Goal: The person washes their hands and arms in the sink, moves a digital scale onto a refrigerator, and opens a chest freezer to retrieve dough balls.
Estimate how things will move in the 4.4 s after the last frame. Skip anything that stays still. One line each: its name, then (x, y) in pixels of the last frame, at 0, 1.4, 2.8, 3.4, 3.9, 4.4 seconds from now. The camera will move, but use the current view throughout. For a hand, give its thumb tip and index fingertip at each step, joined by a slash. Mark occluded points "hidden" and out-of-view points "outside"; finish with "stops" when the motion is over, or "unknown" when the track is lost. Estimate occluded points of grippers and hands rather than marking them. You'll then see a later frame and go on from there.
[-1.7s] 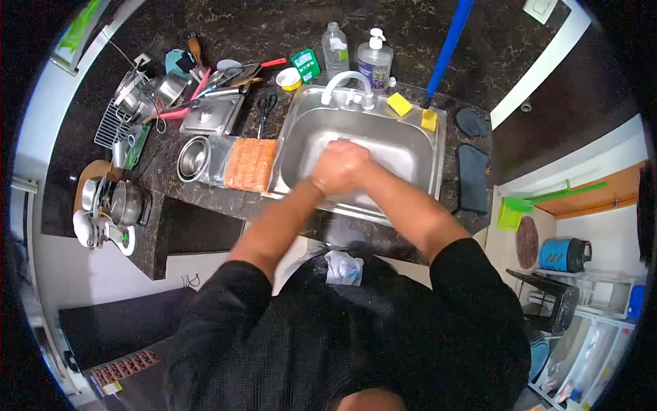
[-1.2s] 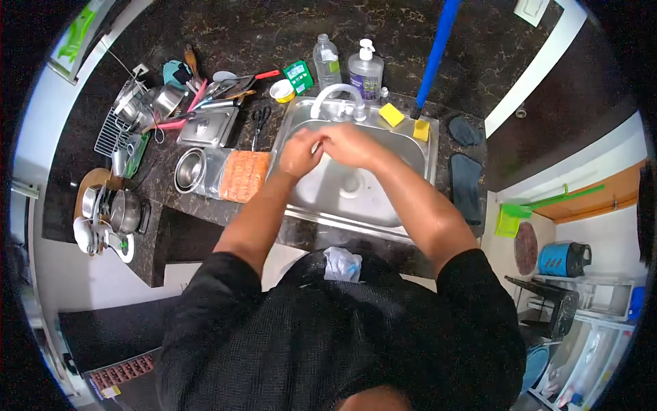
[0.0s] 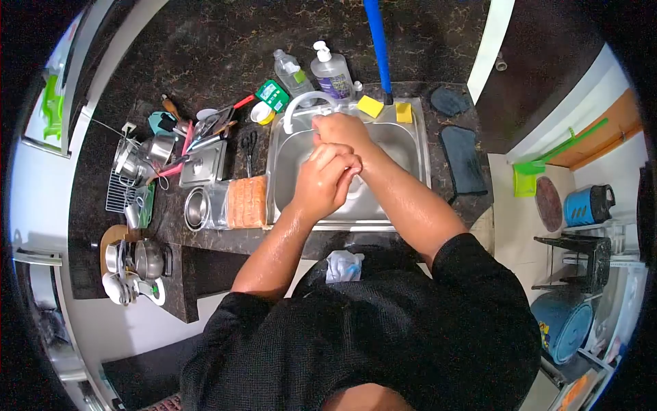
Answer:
left hand: (356, 168)/(354, 164) (312, 143)/(300, 142) (307, 143)/(299, 123) (374, 177)/(364, 183) (289, 166)/(294, 157) (313, 161)/(317, 150)
right hand: (319, 139)/(323, 133) (313, 145)/(311, 139) (336, 154)/(325, 145) (316, 183)/(317, 183) (324, 127)/(318, 129) (339, 175)/(332, 171)

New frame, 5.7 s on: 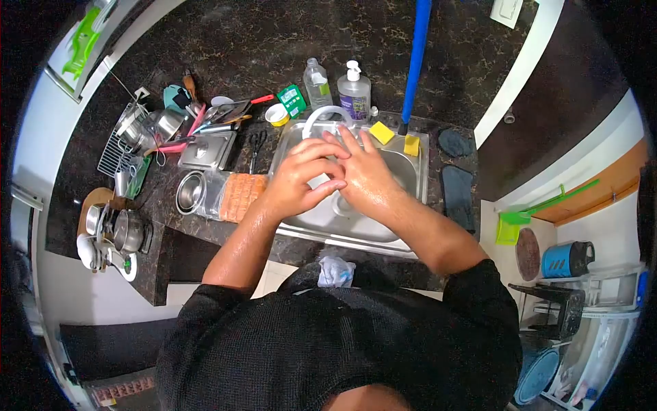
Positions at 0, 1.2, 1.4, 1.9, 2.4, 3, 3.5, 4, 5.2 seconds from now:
left hand: (341, 187)/(347, 168) (338, 159)/(339, 136) (332, 155)/(330, 134) (344, 157)/(343, 142) (346, 159)/(346, 144) (342, 160)/(340, 145) (345, 159)/(346, 145) (346, 160)/(349, 146) (330, 193)/(324, 183)
right hand: (337, 178)/(324, 158) (344, 175)/(340, 154) (342, 171)/(344, 153) (343, 179)/(341, 156) (347, 178)/(343, 154) (348, 180)/(342, 160) (347, 172)/(345, 155) (347, 169)/(343, 153) (323, 184)/(323, 173)

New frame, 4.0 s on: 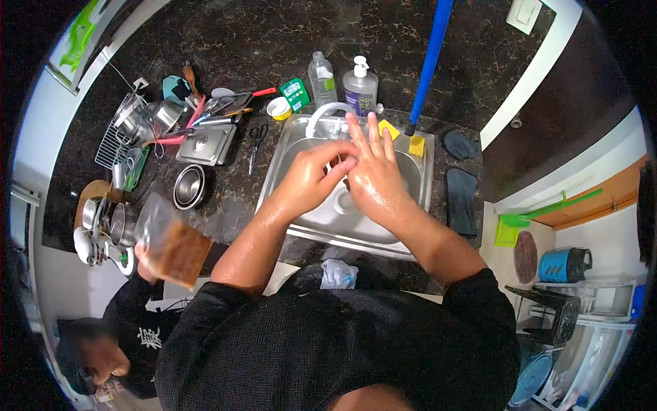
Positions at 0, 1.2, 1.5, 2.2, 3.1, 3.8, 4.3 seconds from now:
left hand: (353, 164)/(357, 148) (335, 198)/(329, 187) (327, 212)/(323, 197) (328, 213)/(328, 195) (337, 201)/(332, 185) (327, 197)/(320, 187) (326, 198)/(325, 186)
right hand: (353, 172)/(349, 154) (328, 188)/(328, 175) (322, 196)/(320, 183) (316, 211)/(303, 198) (320, 228)/(313, 210) (316, 227)/(307, 209) (319, 215)/(303, 200)

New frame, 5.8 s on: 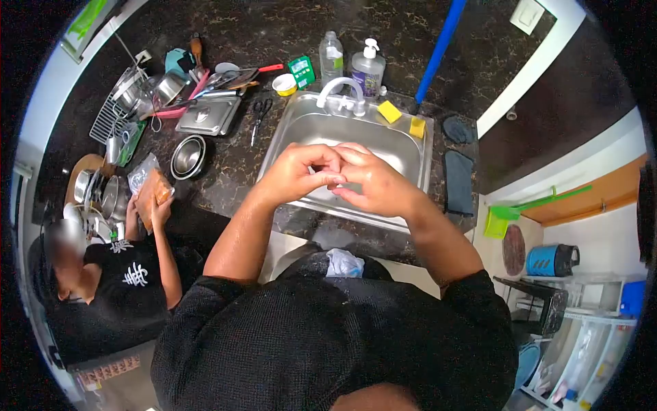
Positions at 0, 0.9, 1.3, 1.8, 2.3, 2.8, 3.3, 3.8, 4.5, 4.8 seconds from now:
left hand: (340, 179)/(333, 175) (369, 189)/(393, 169) (456, 265)/(471, 261) (508, 352)/(510, 358) (544, 351)/(543, 358) (538, 390)/(536, 395) outside outside outside outside
right hand: (339, 193)/(328, 179) (407, 244)/(411, 217) (465, 319)/(473, 304) (503, 384)/(507, 378) (522, 387)/(522, 385) (507, 410)/(507, 408) outside outside outside outside

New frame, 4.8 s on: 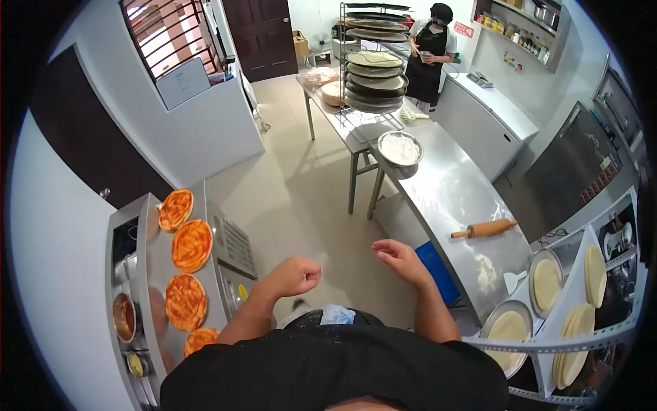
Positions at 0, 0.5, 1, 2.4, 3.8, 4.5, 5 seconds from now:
left hand: (312, 278)/(306, 278) (264, 199)/(260, 197) (236, 166)/(242, 160) (245, 64)/(256, 64) (168, 77)/(167, 75) (203, 108)/(206, 108) (240, 126)/(245, 123)
right hand: (379, 255)/(375, 246) (312, 183)/(310, 179) (289, 158)/(289, 156) (229, 23)/(224, 20) (178, 91)/(167, 96) (195, 109)/(192, 110) (223, 123)/(222, 121)

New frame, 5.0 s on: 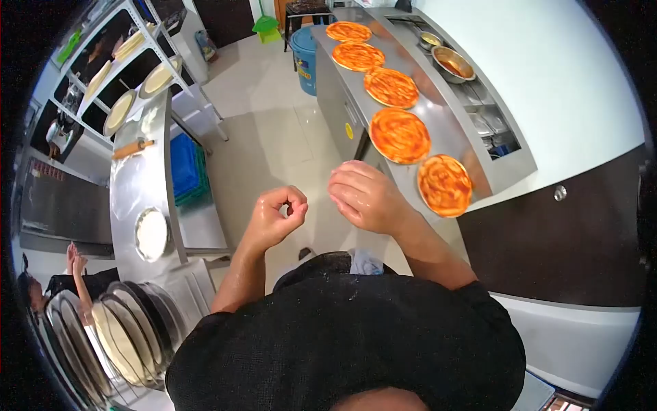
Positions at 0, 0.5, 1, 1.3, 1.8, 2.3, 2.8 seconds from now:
left hand: (305, 207)/(295, 212) (262, 108)/(258, 108) (231, 48)/(232, 45) (217, 30)/(217, 28) outside outside outside
right hand: (338, 199)/(335, 191) (285, 86)/(284, 81) (256, 33)/(255, 31) (245, 16)/(244, 19) (258, 7)/(257, 10) outside outside

